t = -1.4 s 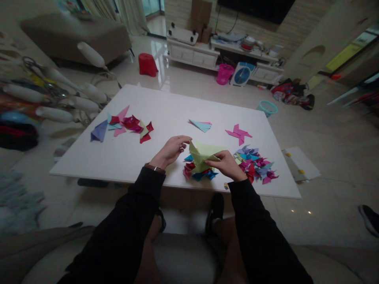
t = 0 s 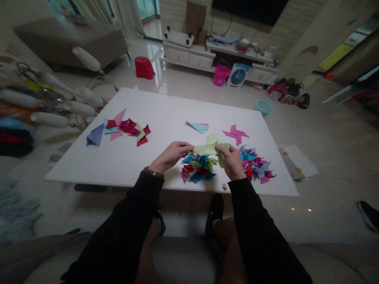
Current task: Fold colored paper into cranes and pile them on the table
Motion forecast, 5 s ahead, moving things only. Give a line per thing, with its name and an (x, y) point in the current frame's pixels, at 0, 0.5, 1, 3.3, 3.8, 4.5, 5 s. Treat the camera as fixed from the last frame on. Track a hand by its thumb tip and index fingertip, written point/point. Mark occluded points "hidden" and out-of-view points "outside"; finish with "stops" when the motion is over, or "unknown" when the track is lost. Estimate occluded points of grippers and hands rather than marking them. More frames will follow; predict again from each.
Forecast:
light green paper pinwheel: (212, 148) (210, 146) (202, 149) (176, 144) (171, 142) (174, 139) (177, 143)
left hand: (195, 148)/(193, 151) (197, 149)/(199, 147) (200, 147)/(200, 145) (182, 137)/(181, 140) (174, 133)/(172, 135) (181, 134)/(173, 135) (186, 139)/(180, 141)
right hand: (215, 146)/(217, 147) (217, 144)/(217, 143) (202, 149)/(202, 147) (183, 162)/(183, 167) (181, 163)/(181, 167) (179, 159)/(185, 166) (184, 159)/(184, 161)

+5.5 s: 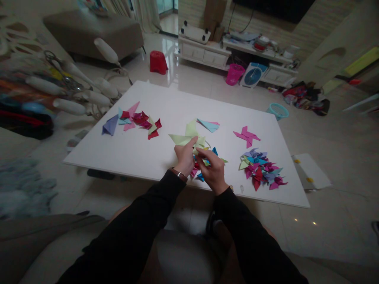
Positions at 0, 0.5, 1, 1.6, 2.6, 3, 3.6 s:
light green paper pinwheel: (191, 139) (192, 139) (192, 139) (195, 134) (206, 144) (207, 148) (209, 142)
left hand: (199, 136)/(193, 138) (200, 136)/(194, 137) (201, 136)/(195, 138) (201, 133)/(201, 128) (210, 150)/(211, 141) (211, 153)/(212, 144) (209, 143)/(209, 139)
right hand: (198, 157)/(194, 151) (198, 158)/(195, 155) (197, 161)/(192, 160) (229, 143)/(225, 143) (224, 145)/(218, 142) (220, 147)/(215, 144) (230, 142)/(222, 143)

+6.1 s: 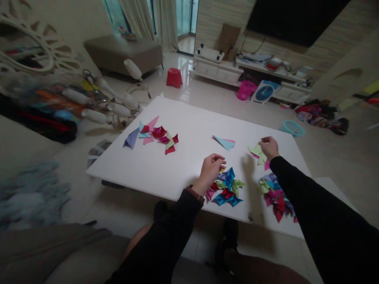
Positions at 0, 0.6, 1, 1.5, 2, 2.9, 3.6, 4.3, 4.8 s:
light green paper airplane: (170, 141) (168, 142) (173, 131) (241, 171) (241, 169) (240, 171) (243, 178) (249, 182) (250, 186)
left hand: (223, 161)/(225, 160) (213, 153)/(215, 151) (204, 148)/(205, 147) (217, 159)/(215, 156) (241, 161)/(236, 158) (240, 167)/(236, 163) (237, 167)/(234, 164) (244, 179)/(238, 168) (238, 174)/(236, 166)
right hand: (258, 143)/(259, 140) (171, 149)/(170, 146) (176, 136)/(176, 135) (248, 181)/(253, 182) (244, 177)/(245, 176) (238, 176)/(238, 176) (239, 176)/(236, 176) (243, 174)/(243, 172) (245, 175)/(250, 170)

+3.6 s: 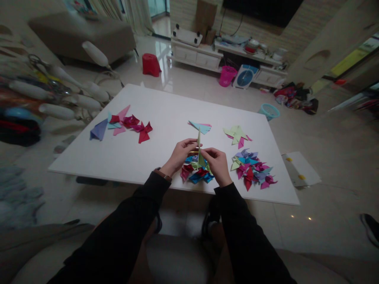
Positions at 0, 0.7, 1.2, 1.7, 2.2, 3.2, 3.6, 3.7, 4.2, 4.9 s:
light green paper airplane: (200, 151) (203, 153) (202, 155) (203, 155) (201, 157) (197, 160) (193, 141) (193, 141) (196, 127) (202, 126)
left hand: (199, 144)/(199, 142) (205, 154)/(203, 145) (201, 150)/(201, 144) (201, 150)/(198, 148) (203, 150)/(195, 148) (194, 141)/(192, 143) (178, 132)/(175, 134) (179, 133)/(176, 135) (178, 135)/(178, 135) (172, 130)/(170, 128)
right hand: (200, 151)/(200, 153) (205, 149)/(207, 149) (206, 150)/(212, 145) (208, 149)/(208, 150) (201, 150)/(201, 151) (196, 159)/(197, 162) (214, 145)/(214, 148) (206, 148)/(207, 146) (201, 126)/(200, 126) unknown

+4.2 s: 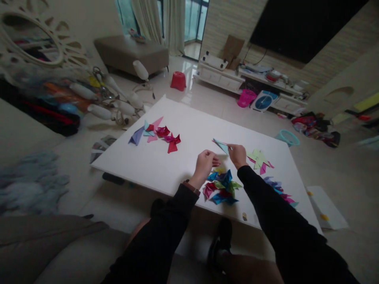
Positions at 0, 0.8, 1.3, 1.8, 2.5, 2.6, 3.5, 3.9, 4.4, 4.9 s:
red paper airplane: (172, 145) (172, 145) (170, 145) (221, 158) (245, 167) (245, 166) (241, 165) (247, 168) (252, 170) (246, 169)
left hand: (215, 155)/(216, 155) (212, 150)/(212, 149) (203, 145)/(203, 143) unknown

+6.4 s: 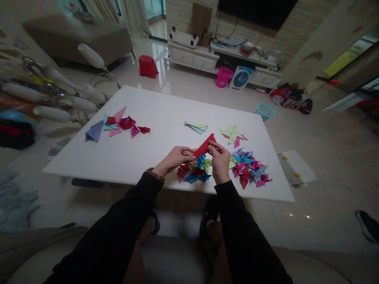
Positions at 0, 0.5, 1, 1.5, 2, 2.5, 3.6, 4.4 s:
red paper airplane: (204, 148) (212, 146) (203, 123) (201, 128) (198, 124) stops
small shiny red origami piece: (144, 130) (144, 130) (144, 130) (144, 130) (144, 130) (143, 126) (202, 144) (204, 145)
left hand: (199, 157)/(196, 153) (193, 149)/(196, 149) (192, 122)/(193, 122) (192, 130)/(194, 129) (196, 134)/(198, 129) (152, 131)/(152, 126) (200, 149)/(198, 144) (195, 156)/(205, 155)
right hand: (209, 145)/(208, 141) (214, 147)/(213, 143) (221, 143)/(221, 141) (212, 142)/(210, 141) (208, 142)/(207, 142) (211, 142)/(209, 142) (211, 144)/(212, 145) (204, 146)/(206, 141)

